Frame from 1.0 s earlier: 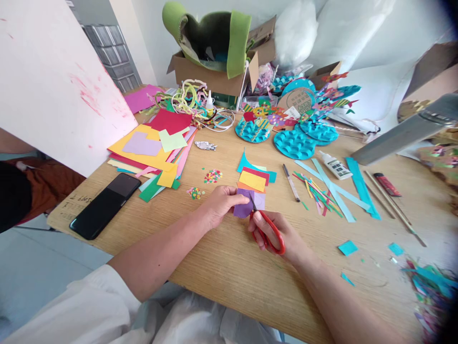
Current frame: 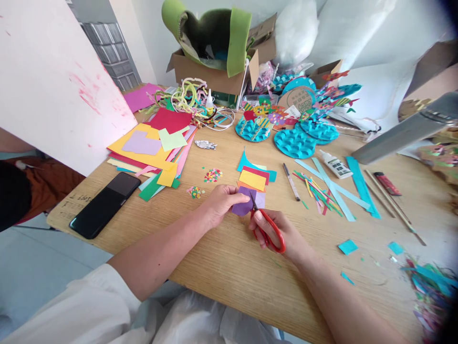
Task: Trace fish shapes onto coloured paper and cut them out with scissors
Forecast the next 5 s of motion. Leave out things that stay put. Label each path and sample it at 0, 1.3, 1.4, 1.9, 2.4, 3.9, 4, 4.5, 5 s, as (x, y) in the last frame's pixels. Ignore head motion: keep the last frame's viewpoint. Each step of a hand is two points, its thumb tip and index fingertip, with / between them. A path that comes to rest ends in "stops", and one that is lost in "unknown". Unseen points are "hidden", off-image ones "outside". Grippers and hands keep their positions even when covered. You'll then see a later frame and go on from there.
dark purple paper piece: (243, 203) (243, 203) (243, 203) (243, 203) (243, 203) (250, 200) (252, 201) (252, 205) (255, 204)
right hand: (252, 212)/(252, 231) (252, 212)/(253, 232) (252, 211)/(253, 232) (253, 212)/(252, 231) (252, 214)/(253, 232) (259, 208)/(252, 228) (259, 208)/(252, 227) (258, 218)/(257, 233) (252, 230)/(254, 230)

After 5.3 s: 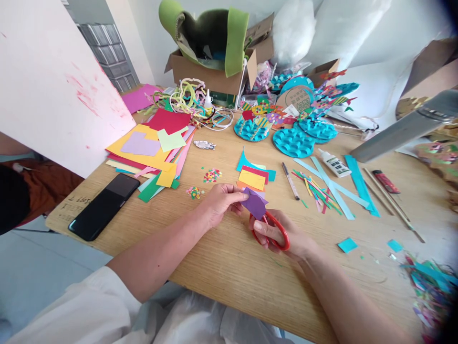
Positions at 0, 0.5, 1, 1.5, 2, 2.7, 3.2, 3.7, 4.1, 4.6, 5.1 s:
right hand: (251, 226)/(256, 231) (253, 234)/(259, 232) (256, 222)/(257, 233) (269, 209)/(251, 230) (267, 212)/(254, 231) (264, 214)/(254, 233) (263, 215)/(254, 232) (256, 231)/(259, 235) (249, 241)/(257, 231) (248, 238)/(258, 233) (247, 236)/(256, 232)

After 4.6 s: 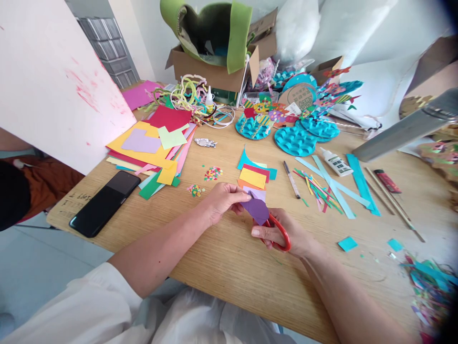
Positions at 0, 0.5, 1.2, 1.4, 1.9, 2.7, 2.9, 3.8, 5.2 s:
dark purple paper piece: (255, 209) (254, 208) (255, 208) (255, 209) (255, 209) (241, 199) (239, 194) stops
left hand: (252, 197)/(249, 201) (250, 197)/(248, 199) (251, 197)/(248, 199) (251, 197)/(248, 200) (252, 198)/(248, 200) (250, 195)/(248, 193) stops
right hand: (248, 236)/(259, 231) (248, 234)/(257, 230) (245, 235)/(259, 231) (246, 235)/(256, 229) (246, 233)/(253, 228) (247, 228)/(262, 227) (246, 227)/(262, 227) (250, 219)/(259, 230) (251, 216)/(259, 230)

